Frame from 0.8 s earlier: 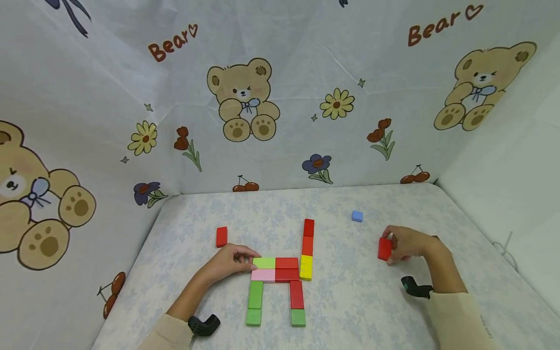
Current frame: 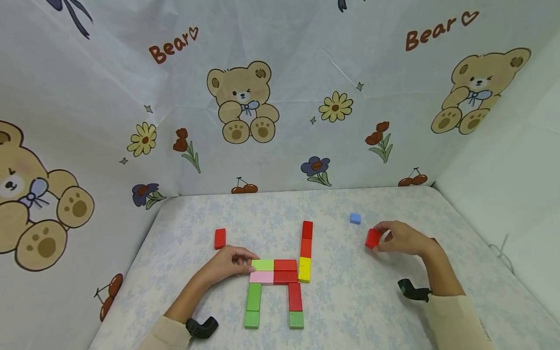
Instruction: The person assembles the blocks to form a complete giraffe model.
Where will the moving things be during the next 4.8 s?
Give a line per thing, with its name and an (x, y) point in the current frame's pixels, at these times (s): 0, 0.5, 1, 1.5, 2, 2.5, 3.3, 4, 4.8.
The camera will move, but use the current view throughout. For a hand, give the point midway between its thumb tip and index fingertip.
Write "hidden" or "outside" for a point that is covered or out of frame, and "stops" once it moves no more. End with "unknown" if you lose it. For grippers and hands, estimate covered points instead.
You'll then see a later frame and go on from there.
red rectangular block: (373, 238) (356, 229) (336, 224) (320, 212) (316, 208) (314, 209) (310, 213) stops
right hand: (377, 242) (362, 231) (342, 227) (325, 215) (321, 210) stops

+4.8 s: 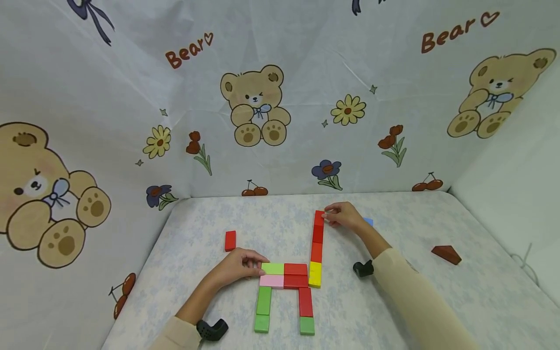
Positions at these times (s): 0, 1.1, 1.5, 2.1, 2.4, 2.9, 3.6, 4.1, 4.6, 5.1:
small blue square block: (369, 223) (369, 223) (369, 223) (369, 223) (369, 223) (366, 223) (348, 210) (336, 206) (331, 207) (327, 207)
right hand: (328, 214) (345, 212) (361, 210) (376, 215) (375, 222) (373, 225) (355, 212) (342, 208) (337, 208) (335, 206)

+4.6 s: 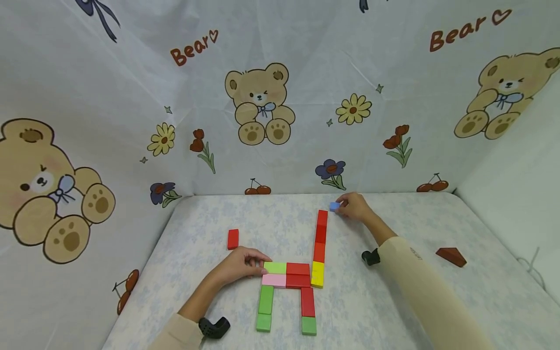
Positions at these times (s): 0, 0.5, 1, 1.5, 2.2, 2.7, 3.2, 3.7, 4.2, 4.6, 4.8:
right hand: (340, 208) (339, 206) (334, 205) (333, 206) (335, 206) (366, 202) (401, 216) (433, 234) (451, 245) (453, 253) (451, 252)

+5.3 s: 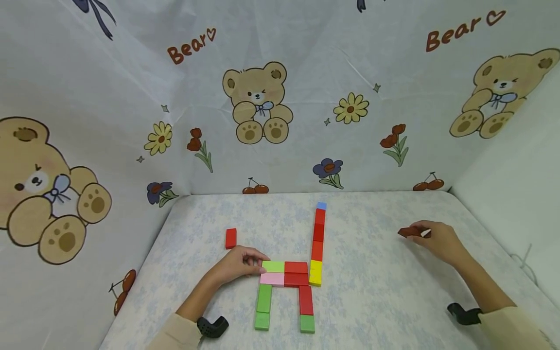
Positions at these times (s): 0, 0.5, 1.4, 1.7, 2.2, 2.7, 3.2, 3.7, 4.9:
brown triangular block: (410, 232) (377, 222) (344, 209) (339, 207) stops
right hand: (415, 234) (381, 224) (348, 212) (343, 210) (339, 208) (338, 207) (339, 207) (342, 207) (331, 244)

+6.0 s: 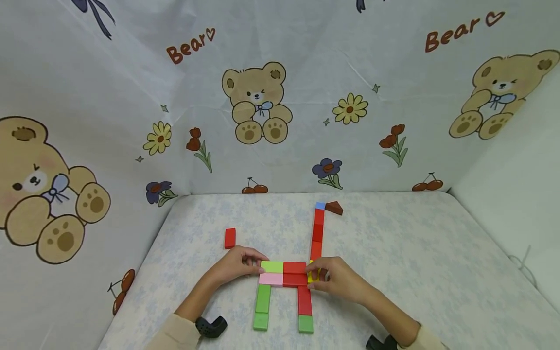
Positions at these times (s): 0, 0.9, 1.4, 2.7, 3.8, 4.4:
red rectangular block: (230, 238) (230, 238) hidden (230, 241) (240, 254) (248, 265)
left hand: (269, 268) (268, 268) (251, 238) (235, 242) (243, 258) (249, 270)

